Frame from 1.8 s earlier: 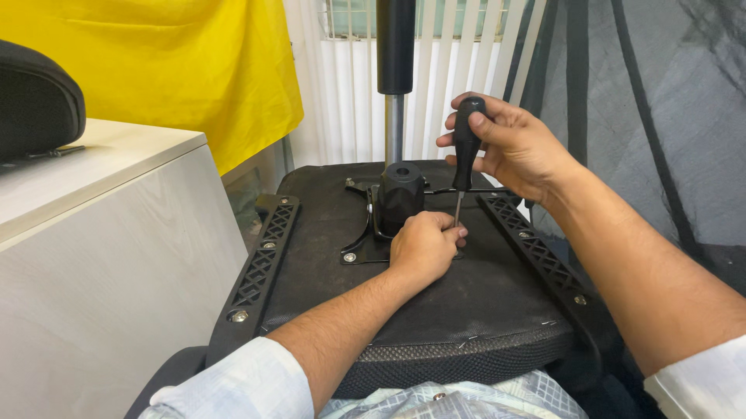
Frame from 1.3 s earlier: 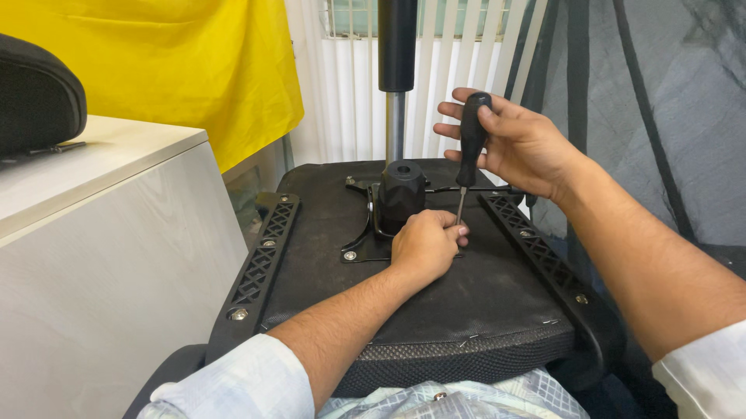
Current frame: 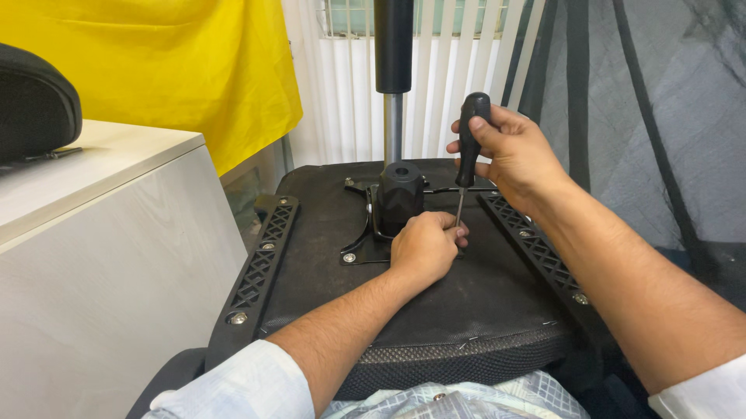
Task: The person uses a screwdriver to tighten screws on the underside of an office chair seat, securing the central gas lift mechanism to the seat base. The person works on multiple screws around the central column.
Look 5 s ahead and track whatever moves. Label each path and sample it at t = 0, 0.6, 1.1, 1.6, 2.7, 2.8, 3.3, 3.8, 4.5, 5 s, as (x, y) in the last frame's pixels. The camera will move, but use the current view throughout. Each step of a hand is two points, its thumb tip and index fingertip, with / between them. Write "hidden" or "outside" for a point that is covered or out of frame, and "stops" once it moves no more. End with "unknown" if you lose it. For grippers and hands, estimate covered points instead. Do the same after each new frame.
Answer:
black-handled screwdriver: (469, 155) (461, 157) (457, 154) (460, 158) (445, 131) (466, 129) (471, 108) (449, 104) (441, 122) (444, 131)
left hand: (460, 230)/(464, 234) (458, 232)/(463, 237) (458, 229)/(462, 233) (458, 230)/(463, 235) (340, 250)/(342, 245) (340, 245)/(342, 243) (385, 174)/(386, 164) (410, 179)/(416, 168) (413, 188)/(412, 185) (420, 202)/(417, 197)
right hand: (472, 118)/(459, 120) (466, 115)/(445, 111) (458, 115)/(445, 112) (459, 124)/(449, 122) (467, 86)/(453, 77) (492, 75)/(477, 66) (474, 66)/(477, 63) (454, 79)/(462, 71) (443, 99)/(453, 90) (441, 109)/(460, 96)

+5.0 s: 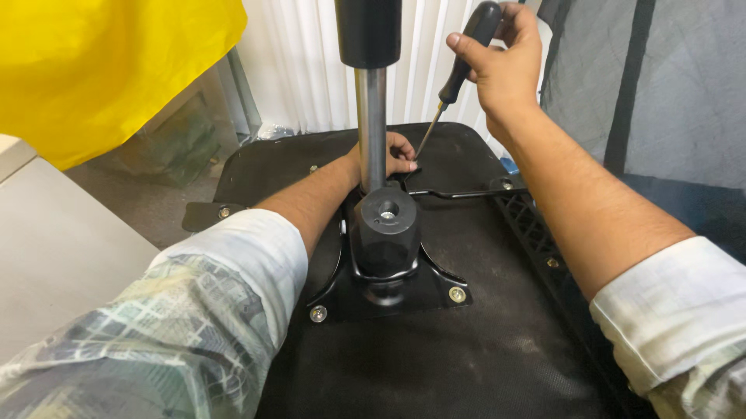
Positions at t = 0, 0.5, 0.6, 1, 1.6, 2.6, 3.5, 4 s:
black-handled screwdriver: (457, 77) (453, 70) (454, 69) (455, 68) (455, 72) (434, 80) (442, 82) (433, 81)
left hand: (415, 168)/(411, 160) (413, 166)/(415, 155) (411, 167)/(415, 157) (412, 169)/(414, 160) (415, 163)/(417, 159) (409, 163)/(411, 160) (412, 152)/(420, 146) (414, 154)/(418, 152)
right hand: (453, 40)/(486, 14) (442, 37)/(479, 11) (443, 36)/(481, 10) (445, 34)/(482, 9) (445, 40)/(481, 12) (418, 48)/(435, 19) (436, 28)/(453, 26) (424, 42)/(437, 34)

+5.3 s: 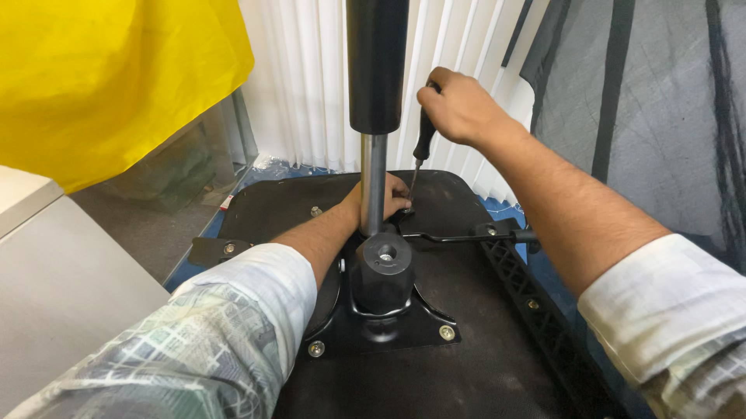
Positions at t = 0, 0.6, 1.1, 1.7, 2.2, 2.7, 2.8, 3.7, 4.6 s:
left hand: (407, 204)/(406, 196) (421, 179)/(421, 173) (412, 170)/(421, 172) (396, 191)/(403, 186) (393, 202)/(396, 198) (394, 204)/(395, 198) (397, 203)/(397, 197) (417, 191)/(414, 187) (412, 193)/(416, 187)
right hand: (423, 89)/(431, 83) (432, 90)/(429, 95) (411, 82)/(430, 83) (426, 84)/(438, 85) (412, 96)/(427, 91) (409, 95)/(422, 95) (418, 91)/(430, 97) (412, 109)/(427, 93) (414, 98)/(415, 90)

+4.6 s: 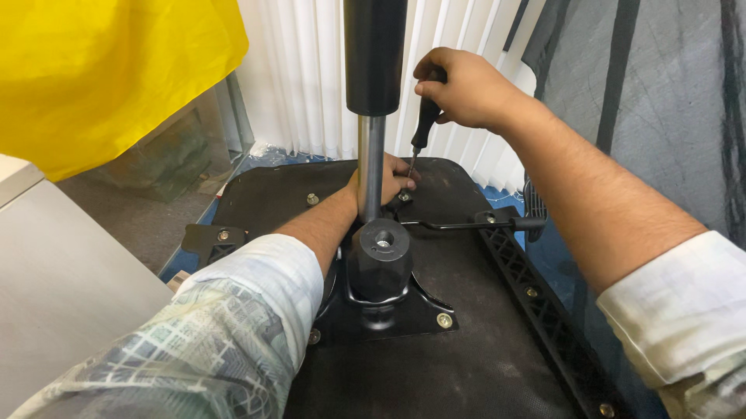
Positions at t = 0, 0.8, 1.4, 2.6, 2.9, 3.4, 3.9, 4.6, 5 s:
left hand: (413, 184)/(417, 178) (412, 172)/(418, 173) (415, 175)/(416, 175) (435, 187)/(455, 176) (429, 149)/(411, 120) (416, 127)/(415, 125) (414, 130)/(418, 115) (425, 134)/(427, 130) (425, 137)/(423, 133)
right hand: (417, 86)/(418, 77) (412, 91)/(437, 86) (413, 101)/(430, 76) (417, 90)/(408, 66) (413, 91)/(407, 75) (405, 80)/(415, 62) (398, 92)/(419, 82) (401, 88)/(422, 86) (409, 98)/(424, 82)

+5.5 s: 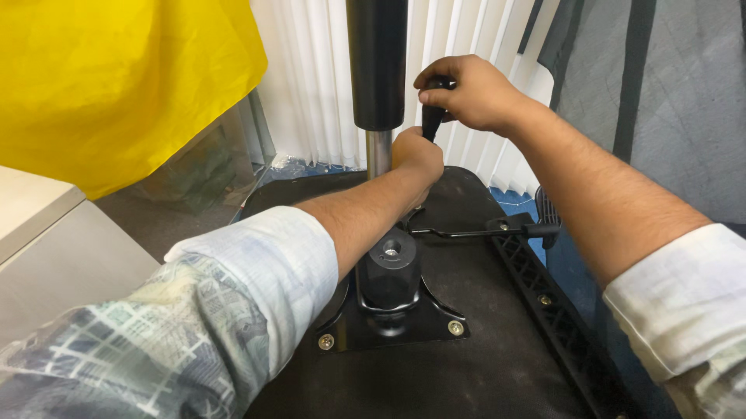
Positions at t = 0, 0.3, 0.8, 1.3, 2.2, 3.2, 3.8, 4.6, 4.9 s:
right hand: (421, 95)/(419, 86) (406, 98)/(409, 86) (407, 105)/(419, 83) (418, 92)/(411, 63) (409, 106)/(431, 90) (414, 102)/(417, 75) (423, 100)/(442, 97) (423, 99)/(416, 78) (417, 99)/(442, 93)

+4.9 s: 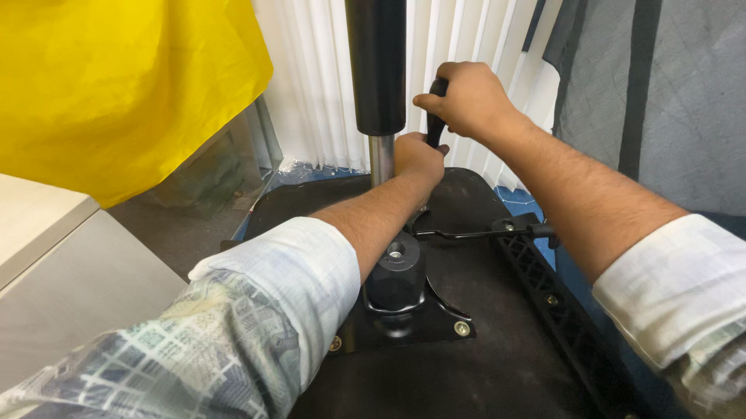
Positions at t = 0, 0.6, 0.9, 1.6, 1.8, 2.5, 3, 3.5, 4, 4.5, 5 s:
left hand: (445, 151)/(439, 148) (437, 155)/(433, 148) (435, 150)/(434, 148) (430, 151)/(428, 146) (434, 152)/(430, 144) (441, 147)/(435, 139) (432, 140)/(432, 138) (437, 148)/(428, 139) (443, 144)/(435, 136) (436, 148)/(435, 138) (436, 146)/(436, 137)
right hand: (419, 103)/(444, 96) (416, 104)/(434, 82) (419, 104)/(441, 96) (413, 111)/(430, 82) (421, 103)/(420, 88) (418, 105)/(418, 79) (417, 103)/(414, 74) (413, 116)/(424, 77) (417, 105)/(436, 80) (418, 107)/(424, 77) (426, 101)/(417, 67)

